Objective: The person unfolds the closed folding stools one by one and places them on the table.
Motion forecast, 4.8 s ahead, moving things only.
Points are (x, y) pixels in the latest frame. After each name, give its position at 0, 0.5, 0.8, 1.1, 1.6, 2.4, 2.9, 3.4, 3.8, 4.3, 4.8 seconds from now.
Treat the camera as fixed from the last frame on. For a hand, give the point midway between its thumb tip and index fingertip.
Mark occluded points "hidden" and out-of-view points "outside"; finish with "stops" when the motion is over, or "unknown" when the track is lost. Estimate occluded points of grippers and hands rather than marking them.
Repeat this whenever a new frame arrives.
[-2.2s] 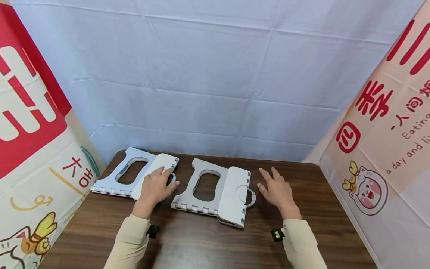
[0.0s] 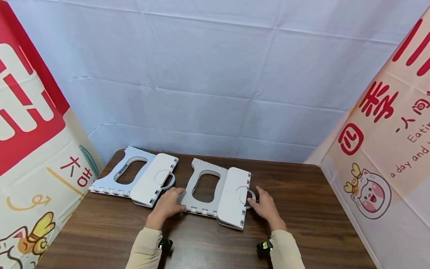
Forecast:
gray and white folding stool: (216, 192) (216, 192) (216, 192) (216, 192) (218, 192) (226, 191) (230, 189) (232, 187) (234, 185) (236, 183) (236, 181)
left hand: (191, 199) (189, 203) (190, 202) (189, 202) (190, 203) (196, 204) (200, 207) (204, 208) (207, 209) (211, 209) (212, 210)
right hand: (258, 192) (256, 197) (256, 198) (256, 200) (259, 199) (267, 192) (273, 188) (276, 183) (278, 179) (279, 173) (276, 167)

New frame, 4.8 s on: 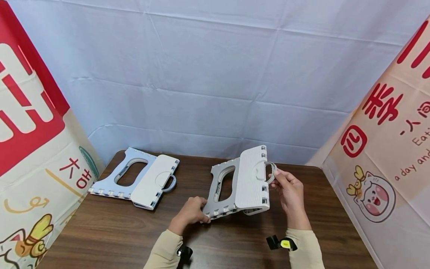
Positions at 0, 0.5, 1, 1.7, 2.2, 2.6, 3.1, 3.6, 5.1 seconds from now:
gray and white folding stool: (239, 184) (240, 183) (241, 180) (241, 179) (240, 177) (238, 176) stops
left hand: (214, 213) (217, 212) (221, 213) (224, 216) (227, 218) (228, 218) (230, 217) (232, 216) (235, 198)
right hand: (279, 170) (279, 166) (276, 161) (270, 159) (263, 159) (257, 156) (250, 154) stops

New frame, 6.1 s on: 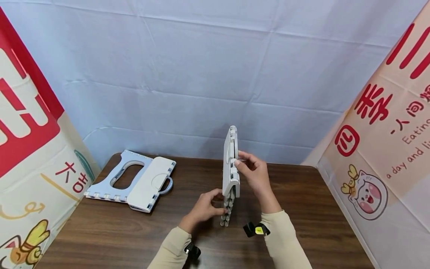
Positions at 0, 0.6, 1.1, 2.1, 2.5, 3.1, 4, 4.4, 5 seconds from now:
right hand: (242, 157) (249, 169) (248, 180) (241, 194) (236, 200) (235, 201) (241, 201) (244, 201) (248, 200)

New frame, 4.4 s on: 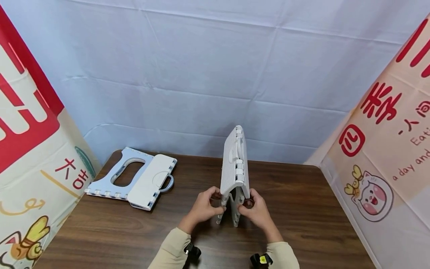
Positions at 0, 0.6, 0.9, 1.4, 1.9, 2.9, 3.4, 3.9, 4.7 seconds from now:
left hand: (229, 201) (228, 202) (227, 201) (226, 201) (224, 200) (221, 200) stops
right hand: (245, 201) (248, 200) (250, 201) (252, 202) (254, 202) (257, 202) stops

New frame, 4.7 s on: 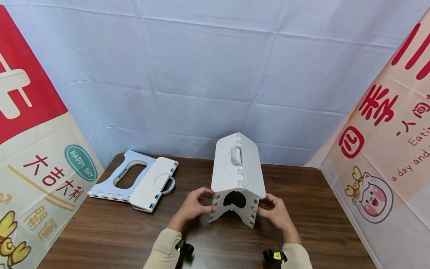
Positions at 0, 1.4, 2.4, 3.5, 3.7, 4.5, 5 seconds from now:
left hand: (219, 201) (215, 187) (230, 178) (236, 179) (237, 179) (239, 181) (240, 182)
right hand: (260, 204) (267, 191) (255, 177) (251, 178) stops

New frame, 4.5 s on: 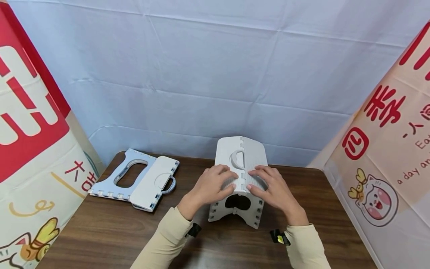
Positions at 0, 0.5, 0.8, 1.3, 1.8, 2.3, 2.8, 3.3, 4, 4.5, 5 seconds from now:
gray and white folding stool: (240, 181) (241, 182) (241, 182) (244, 182) (250, 183) (254, 183) stops
left hand: (241, 182) (242, 183) (242, 183) (245, 183) (252, 184) (256, 184) (254, 184) (238, 183) (212, 183) (200, 185) (185, 185)
right hand: (254, 180) (253, 181) (253, 182) (257, 181) (264, 182) (269, 183) (269, 184) (263, 188) (247, 191) (232, 189) (215, 187)

